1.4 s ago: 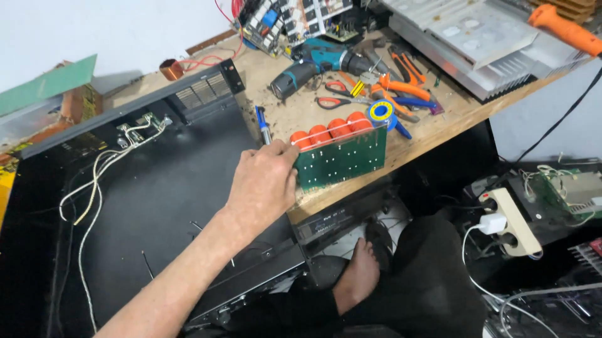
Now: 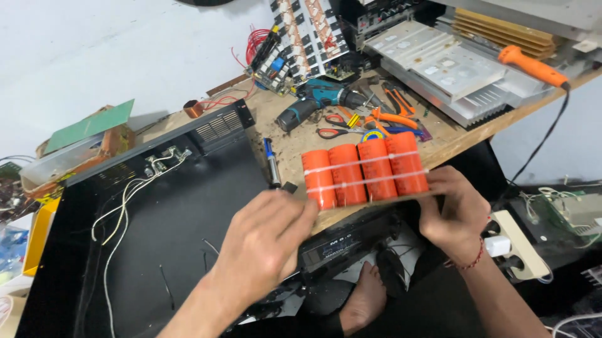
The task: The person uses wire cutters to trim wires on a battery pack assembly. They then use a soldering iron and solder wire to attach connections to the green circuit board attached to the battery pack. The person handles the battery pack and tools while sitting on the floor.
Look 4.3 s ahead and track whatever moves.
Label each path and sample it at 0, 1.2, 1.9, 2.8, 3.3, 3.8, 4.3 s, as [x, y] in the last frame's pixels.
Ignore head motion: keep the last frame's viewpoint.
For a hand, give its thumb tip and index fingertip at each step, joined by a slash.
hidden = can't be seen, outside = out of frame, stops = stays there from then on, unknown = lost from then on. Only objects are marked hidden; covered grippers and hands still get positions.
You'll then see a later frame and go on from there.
orange cylindrical cell pack on green circuit board: [365, 172] [297, 265] [270, 264] [258, 251] [254, 256] [255, 263] [251, 265]
orange-handled wire cutters: [387, 120] [387, 120] [387, 120] [373, 92] [386, 112] [359, 270] [376, 306]
left hand: [298, 217]/[313, 208] [258, 302]/[242, 239] [224, 261]/[227, 248] [247, 294]/[269, 217] [254, 289]/[272, 212] [256, 289]/[275, 215] [251, 288]/[273, 218]
right hand: [421, 190]/[424, 189] [364, 246]/[362, 238] [316, 217]/[326, 221] [397, 102]/[399, 84] [395, 110]/[376, 115] [376, 294]/[349, 278] [383, 319]/[367, 322]

